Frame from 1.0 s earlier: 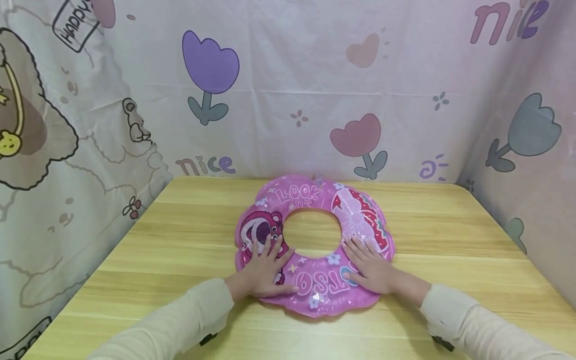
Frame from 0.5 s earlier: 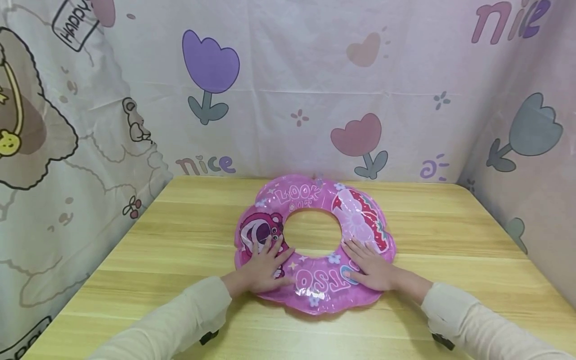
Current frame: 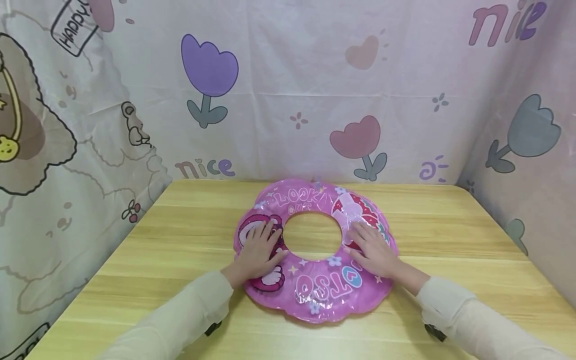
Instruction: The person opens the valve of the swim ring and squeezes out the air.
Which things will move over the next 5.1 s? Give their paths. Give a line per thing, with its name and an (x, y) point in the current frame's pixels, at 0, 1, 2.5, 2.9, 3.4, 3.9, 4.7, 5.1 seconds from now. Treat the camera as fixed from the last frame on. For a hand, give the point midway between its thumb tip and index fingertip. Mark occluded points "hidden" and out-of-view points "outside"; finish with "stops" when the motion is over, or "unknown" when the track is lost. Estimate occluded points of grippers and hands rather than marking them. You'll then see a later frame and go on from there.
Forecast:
left hand: (277, 242) (276, 238) (303, 276) (304, 279) (305, 278) (311, 290) (334, 306) (324, 297)
right hand: (342, 243) (343, 236) (319, 281) (318, 284) (321, 285) (340, 271) (366, 241) (352, 247)

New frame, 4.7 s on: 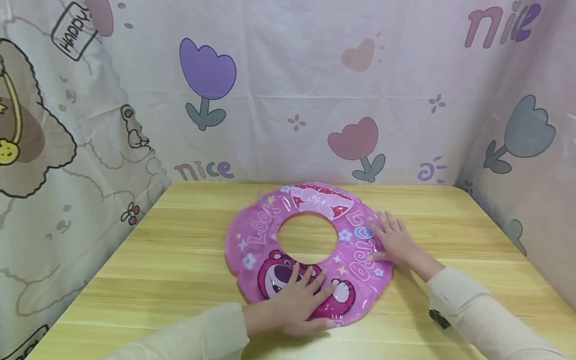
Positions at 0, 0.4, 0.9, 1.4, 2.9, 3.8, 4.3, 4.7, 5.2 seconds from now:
pink inflatable swim ring: (309, 252) (308, 253) (308, 254) (308, 255) (307, 253) (312, 253) (322, 249) stops
left hand: (331, 307) (321, 298) (300, 293) unknown
right hand: (364, 242) (350, 248) (319, 292) (317, 295) (317, 295) (337, 287) (360, 273) (352, 268) (316, 281)

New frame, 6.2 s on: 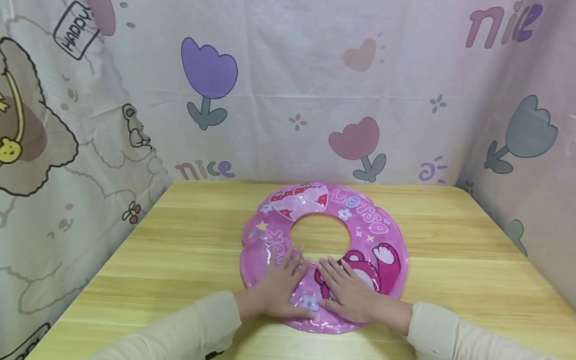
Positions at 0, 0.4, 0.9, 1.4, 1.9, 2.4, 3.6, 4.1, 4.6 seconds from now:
pink inflatable swim ring: (323, 252) (322, 252) (321, 252) (311, 249) (304, 249) (306, 252) stops

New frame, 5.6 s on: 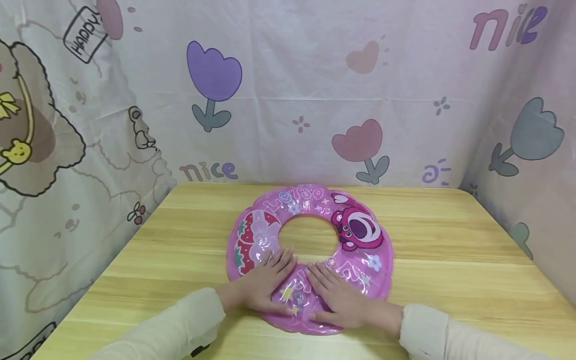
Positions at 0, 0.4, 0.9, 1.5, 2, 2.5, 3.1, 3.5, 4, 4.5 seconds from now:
pink inflatable swim ring: (310, 255) (309, 255) (312, 254) (322, 252) (322, 252) (322, 247) (322, 243) (323, 248) stops
left hand: (289, 286) (290, 290) (299, 292) (312, 289) (282, 246) unknown
right hand: (301, 296) (299, 299) (320, 291) (351, 280) (360, 242) (358, 244) (356, 245) (350, 253) (341, 268) (341, 271)

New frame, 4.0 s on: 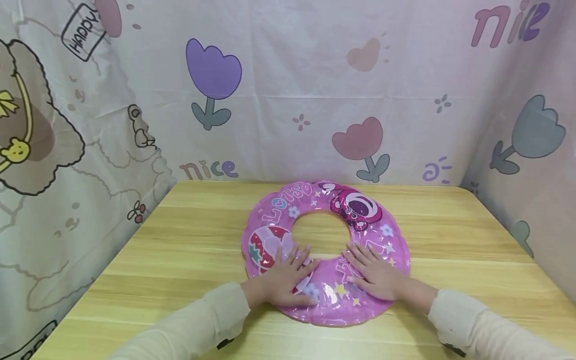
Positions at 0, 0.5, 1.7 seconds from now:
left hand: (312, 282) (313, 286) (263, 243)
right hand: (342, 267) (341, 269) (366, 235)

